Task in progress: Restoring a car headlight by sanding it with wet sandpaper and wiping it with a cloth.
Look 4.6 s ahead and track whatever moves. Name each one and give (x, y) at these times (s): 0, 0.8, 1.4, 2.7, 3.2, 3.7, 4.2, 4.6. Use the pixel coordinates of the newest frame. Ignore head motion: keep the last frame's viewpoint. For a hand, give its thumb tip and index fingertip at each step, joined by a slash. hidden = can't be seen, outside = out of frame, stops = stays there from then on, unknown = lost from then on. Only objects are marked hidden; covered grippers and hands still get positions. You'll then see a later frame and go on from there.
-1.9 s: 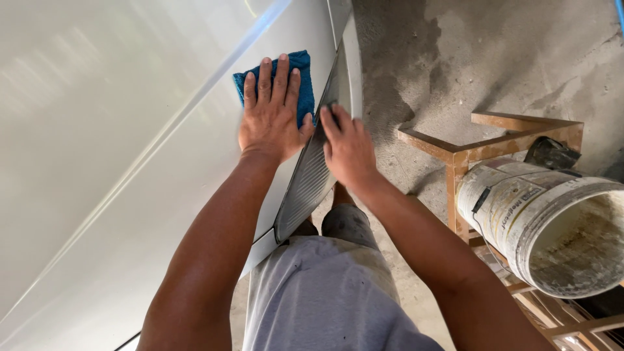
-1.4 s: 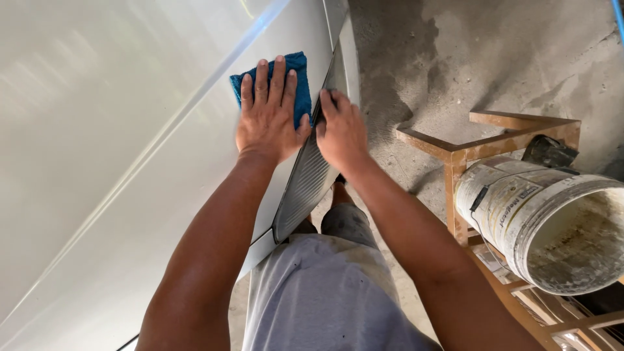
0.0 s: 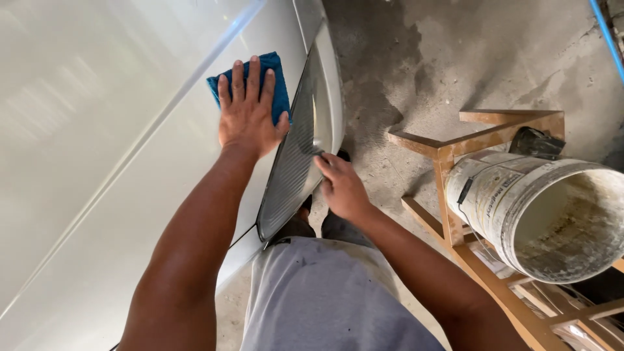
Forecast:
blue cloth: (252, 87) (334, 71) (308, 218) outside outside outside stops
dark folded sandpaper: (323, 158) (411, 171) (379, 217) (503, 321) (566, 331) (591, 311) outside outside
left hand: (283, 117)/(269, 69) (333, 119)/(332, 81) (298, 221)/(314, 196) (418, 283)/(431, 265) (573, 300)/(581, 283) (579, 293)/(588, 264) outside outside
right hand: (326, 181)/(316, 156) (411, 183)/(410, 160) (379, 216)/(379, 191) (508, 329)/(519, 304) (571, 340)/(584, 320) (595, 321)/(607, 309) outside outside

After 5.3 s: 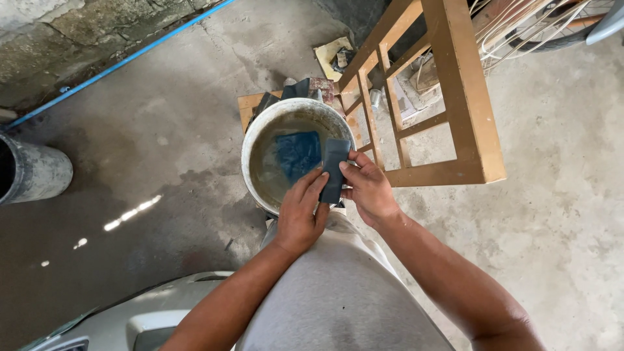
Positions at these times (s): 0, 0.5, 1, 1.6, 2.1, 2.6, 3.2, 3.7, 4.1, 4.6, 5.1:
blue cloth: (298, 154) (298, 154) (298, 154) (298, 154) (298, 154) (298, 154) (298, 154) (298, 154) (298, 154) (292, 136) (310, 151)
dark folded sandpaper: (334, 172) (334, 173) (334, 174) (340, 178) (348, 171) (348, 174) (346, 176) (340, 183) (343, 181) (347, 183) (354, 188)
left hand: (325, 203)/(325, 173) (325, 204)/(326, 175) (329, 190)/(329, 180) (333, 195)/(334, 202) (330, 203)/(331, 170) (330, 203)/(333, 171) (331, 201)/(331, 176) (332, 197)/(332, 187) (336, 190)/(337, 190) (306, 162)/(296, 139) (308, 166)/(312, 161)
right hand: (343, 164)/(337, 157) (342, 167)/(338, 158) (343, 171)/(342, 167) (350, 161)/(348, 158) (354, 155)/(352, 154) (355, 159)/(353, 158) (353, 162)/(350, 160) (346, 167)/(342, 166) (351, 162)/(346, 164) (346, 174)/(343, 173) (354, 177)/(350, 172)

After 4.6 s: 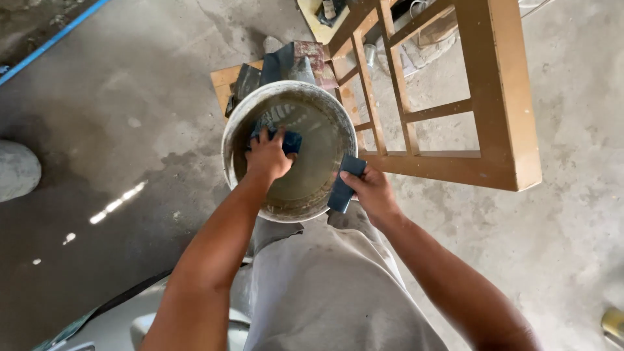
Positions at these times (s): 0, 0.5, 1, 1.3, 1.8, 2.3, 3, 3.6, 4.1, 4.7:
blue cloth: (279, 139) (301, 154) (297, 151) (282, 148) (306, 154) (296, 148) (299, 159) (292, 164) (289, 157) (287, 157)
dark folded sandpaper: (346, 183) (355, 187) (305, 183) (304, 181) (325, 170) (349, 170) (343, 180) (326, 176) (333, 166) (343, 162)
left hand: (297, 156)/(283, 127) (300, 157)/(303, 150) (306, 156)/(296, 139) (291, 135)/(297, 141) (296, 144)/(298, 136) (278, 162)/(278, 156) (278, 171)/(287, 151) (277, 173)/(273, 164) (262, 142)/(265, 155) (261, 167)/(272, 140)
right hand: (344, 174)/(341, 170) (354, 175)/(349, 168) (307, 162)/(301, 152) (299, 175)/(294, 166) (322, 156)/(319, 150) (341, 162)/(348, 157) (345, 167)/(331, 154) (323, 168)/(313, 162) (327, 157)/(319, 150) (337, 148)/(328, 140)

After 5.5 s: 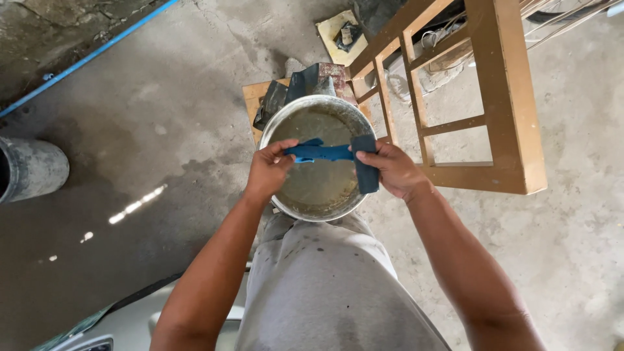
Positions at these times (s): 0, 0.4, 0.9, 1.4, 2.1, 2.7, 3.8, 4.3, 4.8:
blue cloth: (318, 152) (323, 152) (337, 174) (314, 156) (341, 153) (309, 175) outside outside (185, 333)
dark folded sandpaper: (366, 164) (367, 163) (356, 172) (372, 178) (352, 175) (334, 172) outside (255, 335) (239, 301)
left hand: (295, 157)/(298, 142) (297, 160)/(300, 143) (342, 173)/(340, 156) (314, 161)/(308, 151) (350, 173)/(351, 151) (290, 178)/(303, 168) outside outside/(203, 350) (221, 337)/(208, 328)
right hand: (360, 153)/(352, 149) (359, 153)/(353, 151) (347, 170)/(343, 169) (369, 173)/(362, 165) (345, 163)/(338, 156) (324, 165)/(318, 162) outside (248, 339)/(241, 334) (237, 303)/(232, 303)

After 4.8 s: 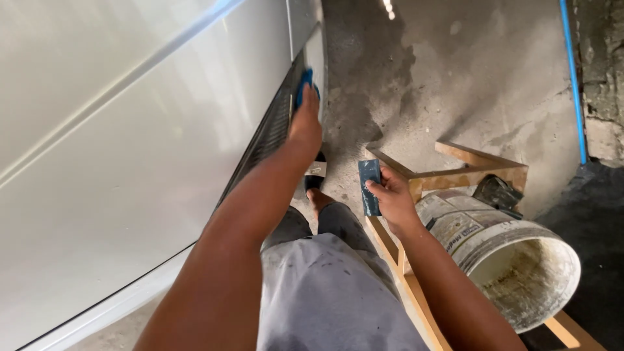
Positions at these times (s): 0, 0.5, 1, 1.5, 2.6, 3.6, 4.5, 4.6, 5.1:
blue cloth: (306, 89) (259, 181) (256, 202) (285, 188) (189, 132) (193, 117) stops
dark folded sandpaper: (371, 187) (350, 177) (331, 225) (322, 265) (235, 224) (275, 128) (246, 214) (263, 178) (246, 199)
left hand: (299, 139)/(306, 117) (263, 222)/(280, 195) (249, 243)/(260, 222) (250, 223)/(266, 210) (207, 166)/(204, 115) (212, 152)/(208, 102) stops
right hand: (367, 183)/(364, 175) (349, 174)/(348, 155) (329, 222)/(333, 202) (320, 264)/(327, 244) (229, 230)/(232, 213) (278, 137)/(278, 124) (242, 218)/(238, 205) (256, 182)/(255, 169) (243, 205)/(244, 191)

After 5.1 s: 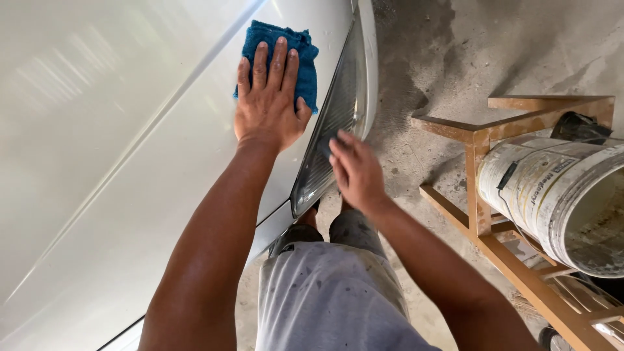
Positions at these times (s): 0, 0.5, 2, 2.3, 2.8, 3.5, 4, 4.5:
dark folded sandpaper: (334, 146) (344, 118) (352, 56) (338, 133) (326, 167) (347, 112) (334, 145) (322, 174)
right hand: (331, 154)/(333, 136) (339, 124)/(337, 106) (352, 67)/(350, 41) (332, 153)/(327, 127) (325, 174)/(317, 152) (339, 131)/(333, 104) (331, 165)/(322, 142) (323, 182)/(312, 161)

